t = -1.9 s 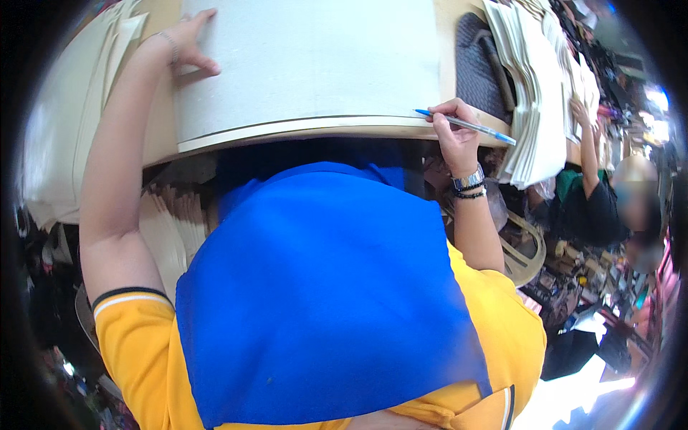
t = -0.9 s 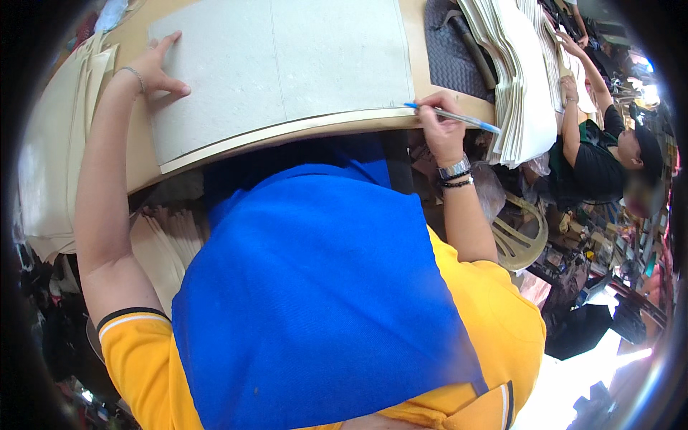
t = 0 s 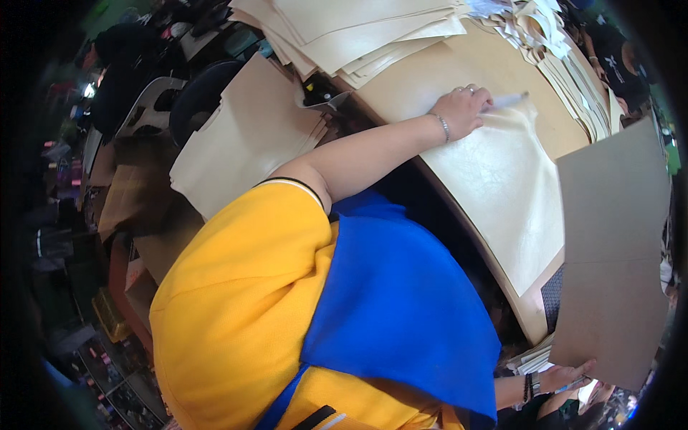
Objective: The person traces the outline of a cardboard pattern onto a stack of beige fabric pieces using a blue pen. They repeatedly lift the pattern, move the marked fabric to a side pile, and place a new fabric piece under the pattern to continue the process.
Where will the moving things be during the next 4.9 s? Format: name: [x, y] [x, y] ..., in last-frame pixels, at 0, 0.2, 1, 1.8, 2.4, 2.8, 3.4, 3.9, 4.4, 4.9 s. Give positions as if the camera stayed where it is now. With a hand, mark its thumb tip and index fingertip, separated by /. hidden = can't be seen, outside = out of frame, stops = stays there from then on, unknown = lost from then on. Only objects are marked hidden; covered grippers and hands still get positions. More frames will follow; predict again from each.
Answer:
blue ballpoint pen: [572, 383] [580, 380] [585, 361] [578, 357] [574, 359] [561, 369] [562, 378] [551, 291] [543, 263] [541, 262]
grey cardboard pattern: [611, 258] [625, 252] [604, 221] [600, 216] [603, 220] [601, 236] [601, 260] [517, 190] [497, 180] [495, 181]
beige fabric piece: [500, 188] [494, 166] [254, 145] [261, 139] [299, 94] stops
beige fabric piece: [349, 19] [349, 19] [349, 19] [349, 19] [355, 3] outside [491, 175] [531, 146] stops
left hand: [485, 126]/[482, 100] [465, 91]/[466, 78] [228, 180]/[192, 180] [250, 163]/[221, 157] [336, 17]/outside [352, 1]/outside [467, 170]/[493, 141] [463, 86]/[457, 87] [443, 99]/[436, 77] [438, 98]/[435, 78]
right hand: [591, 362]/[598, 358] [598, 359]/[606, 355] [607, 335]/[616, 330] [591, 335]/[604, 336] [588, 336]/[603, 335] [576, 342]/[590, 347] [591, 354]/[595, 354] [556, 264]/[561, 265] [537, 246]/[552, 252] [536, 245]/[548, 251]

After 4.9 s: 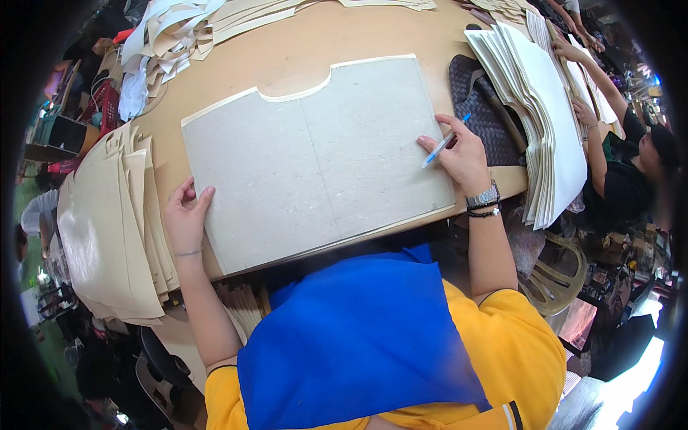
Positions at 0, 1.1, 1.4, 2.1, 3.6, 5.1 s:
blue ballpoint pen: [445, 142] [449, 139] [449, 139] [447, 138] [289, 67] [372, 54]
left hand: [209, 189]/[190, 177] [215, 187]/[195, 177] [214, 187]/[194, 177] [212, 187]/[194, 178] [266, 181]/[239, 112] [262, 180]/[238, 109]
right hand: [421, 142]/[439, 122] [424, 139]/[441, 119] [424, 140]/[442, 119] [422, 140]/[440, 119] [264, 80]/[269, 79] [346, 58]/[350, 58]

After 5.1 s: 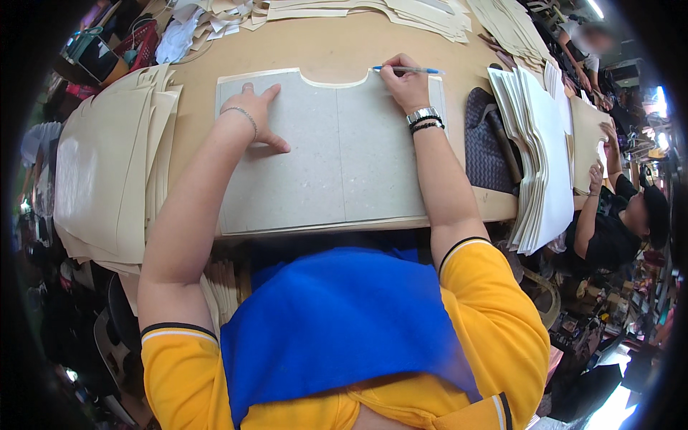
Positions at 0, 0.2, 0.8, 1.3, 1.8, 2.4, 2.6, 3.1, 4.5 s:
blue ballpoint pen: [406, 69] [431, 74] [447, 110] [447, 109] [448, 107] [449, 106] [451, 103] [303, 194] [393, 207]
left hand: [281, 154]/[275, 84] [279, 147]/[265, 90] [250, 138]/[223, 107] [251, 136]/[224, 105] [251, 134]/[225, 103] [252, 132]/[225, 102] [252, 131]/[231, 98] [261, 166]/[241, 108] [258, 164]/[241, 104]
right hand: [384, 67]/[386, 68] [408, 67]/[410, 65] [425, 104]/[445, 93] [423, 104]/[442, 92] [423, 104]/[442, 93] [424, 102]/[443, 92] [433, 93]/[446, 87] [282, 204]/[277, 199] [364, 210]/[362, 209]

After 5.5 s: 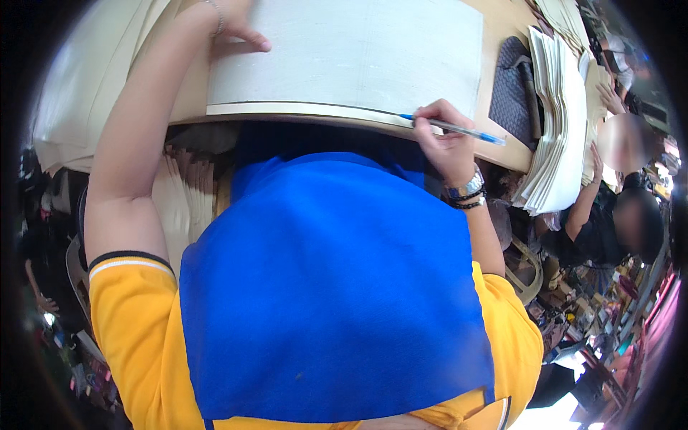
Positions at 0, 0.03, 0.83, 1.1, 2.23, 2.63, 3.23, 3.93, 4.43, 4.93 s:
blue ballpoint pen: [450, 127] [461, 129] [489, 150] [497, 150] hidden hidden [586, 178] [577, 191] [582, 194] [514, 116]
grey cardboard pattern: [349, 48] [348, 51] [348, 52] [349, 51] hidden hidden [517, 9] [537, 37] [538, 51] [377, 37]
beige fabric piece: [333, 111] [333, 111] [333, 111] [333, 111] [207, 47] [127, 229] [151, 221] [109, 197] stops
beige fabric piece: [81, 81] [81, 81] [81, 81] [81, 81] [81, 81] [81, 81] [81, 81] [109, 36] [338, 44] outside
left hand: [254, 47]/outside [250, 47]/outside [243, 50]/outside [244, 50]/outside [75, 86]/[74, 78] [117, 302]/[115, 307] [147, 231]/[136, 255] [144, 47]/[144, 38] [293, 79]/[294, 26] [222, 9]/[227, 8]
right hand: [420, 118]/[419, 118] [431, 119]/[429, 119] [464, 138]/[464, 136] [477, 134]/[474, 130] unknown

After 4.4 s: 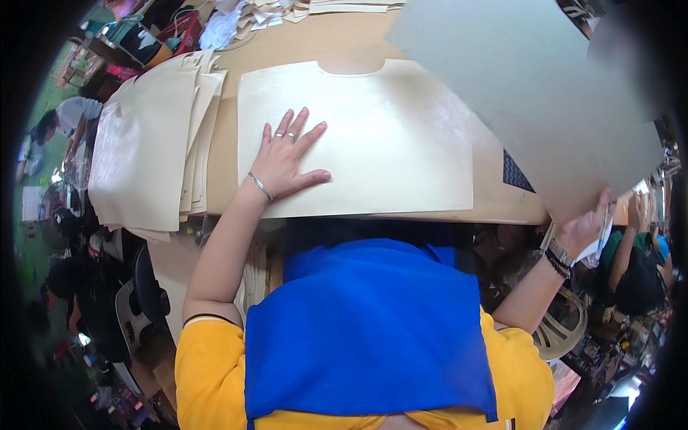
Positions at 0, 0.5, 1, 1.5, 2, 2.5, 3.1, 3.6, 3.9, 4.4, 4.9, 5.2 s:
blue ballpoint pen: [603, 231] [527, 175] [491, 156] [489, 157] [491, 156] [492, 158] [492, 157] [489, 154] [506, 128] [397, 46] [366, 52] [367, 52]
grey cardboard pattern: [537, 97] [391, 130] [370, 136] stops
beige fabric piece: [360, 140] [367, 73] stops
left hand: [327, 176]/[321, 125] [256, 113]/[261, 108] [264, 141]/[246, 126] [260, 143]/[244, 130] [262, 143]/[245, 129] [267, 141]/[248, 127] [266, 140]/[247, 126] [265, 142]/[248, 121] [273, 136]/[278, 97] [311, 135]/[308, 70] stops
right hand: [605, 191]/[607, 182] [507, 148]/[508, 140] [469, 147]/[487, 135] [468, 147]/[484, 138] [467, 147]/[485, 136] [469, 148]/[486, 136] [468, 148]/[487, 137] [468, 146]/[488, 136] [484, 105]/[483, 102] [371, 45]/[372, 44] [342, 56]/[348, 56] [344, 55]/[348, 55]

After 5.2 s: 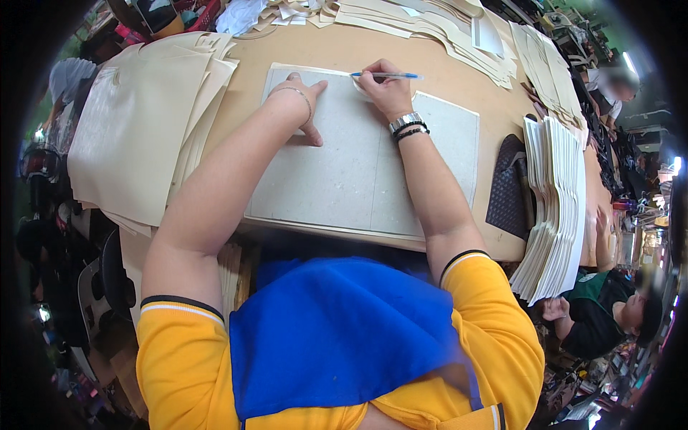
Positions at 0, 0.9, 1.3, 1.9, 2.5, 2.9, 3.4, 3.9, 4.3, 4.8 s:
blue ballpoint pen: [385, 75] [450, 101] [450, 101] [481, 145] [478, 148] [478, 148] [479, 147] [490, 152] [434, 162] [321, 139]
left hand: [316, 149]/[321, 81] [310, 148]/[322, 79] [310, 148]/[322, 79] [287, 128]/[272, 94] [289, 124]/[271, 95] [290, 123]/[272, 95] unknown
right hand: [362, 73]/[365, 74] [431, 94]/[432, 95] [430, 94]/[432, 95] [464, 135]/[477, 128] [459, 139]/[475, 132] [459, 139]/[475, 133] [458, 139]/[475, 133] [474, 135]/[485, 131] [429, 164]/[437, 127] [456, 323]/[456, 313]

